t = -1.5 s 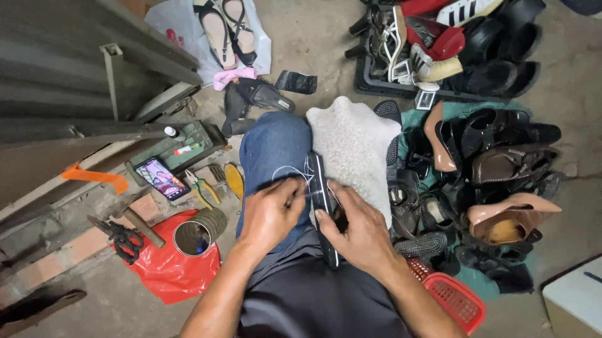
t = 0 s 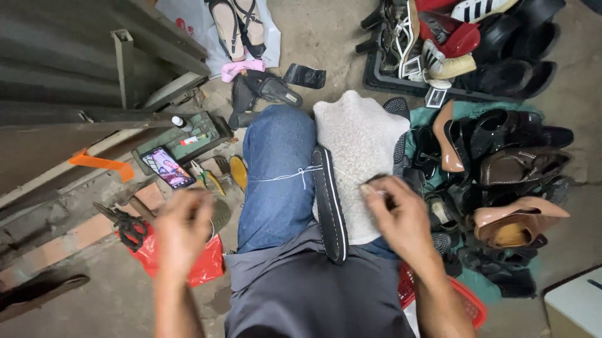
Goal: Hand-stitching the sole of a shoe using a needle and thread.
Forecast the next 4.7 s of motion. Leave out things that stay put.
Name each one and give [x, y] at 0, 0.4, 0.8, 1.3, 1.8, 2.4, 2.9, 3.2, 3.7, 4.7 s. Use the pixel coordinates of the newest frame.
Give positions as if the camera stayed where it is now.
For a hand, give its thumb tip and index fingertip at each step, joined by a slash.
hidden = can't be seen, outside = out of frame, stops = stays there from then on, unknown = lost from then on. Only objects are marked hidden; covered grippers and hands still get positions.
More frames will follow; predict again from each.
black shoe sole with white stitching: [329, 203] [335, 200] [337, 200] [340, 200] [337, 201] [339, 200] [337, 200] [341, 199] [341, 196] [357, 195]
white thread: [280, 177] [308, 177] [322, 168] [309, 179] [294, 175] [289, 171] [302, 171] [322, 173] [333, 184] [308, 169]
stitching awl needle: [193, 216] [297, 185] [315, 196] [281, 212] [250, 203] [217, 193] [273, 191] [318, 189] [321, 189] [341, 166]
left hand: [210, 202]/[210, 198] [294, 180]/[296, 177] [309, 184]/[316, 180] [291, 207]/[296, 206] [252, 209]/[263, 193] [233, 182]/[237, 177] [282, 186]/[282, 163] [316, 186]/[322, 174] [317, 185]/[330, 170] [319, 189]/[336, 176]
right hand: [363, 195]/[363, 192] [335, 216]/[351, 182] [342, 212]/[350, 185] [346, 210]/[352, 184] [345, 210]/[352, 183] [345, 209]/[351, 184] [343, 208]/[350, 183] [343, 211]/[352, 186] [434, 185]/[420, 201] [362, 217]/[363, 189]

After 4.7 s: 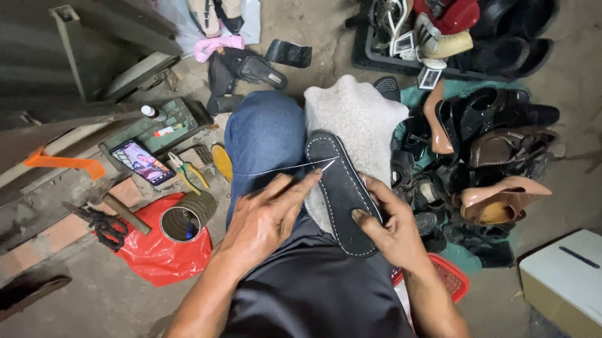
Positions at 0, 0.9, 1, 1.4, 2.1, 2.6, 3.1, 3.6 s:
black shoe sole with white stitching: [343, 193] [342, 192] [336, 189] [323, 190] [319, 203] stops
white thread: [287, 167] [287, 167] [287, 167] [299, 166] [321, 165] [317, 179] [317, 173] [285, 178]
stitching awl needle: [325, 168] [325, 171] [318, 171] [311, 171] [300, 172] [298, 172] [300, 173] [253, 191]
left hand: [302, 194]/[319, 179] [295, 192]/[321, 179] [286, 190]/[311, 179] [284, 184]/[309, 171] [291, 178]/[297, 179] [293, 173]/[287, 184] [292, 174]/[293, 183] [266, 209]/[233, 205]
right hand: [349, 218]/[349, 187] [347, 218]/[349, 183] [340, 219]/[343, 185] [327, 225]/[333, 183] [331, 166]/[330, 164] [338, 216]/[329, 216] [327, 185]/[319, 164] [331, 188]/[326, 167]

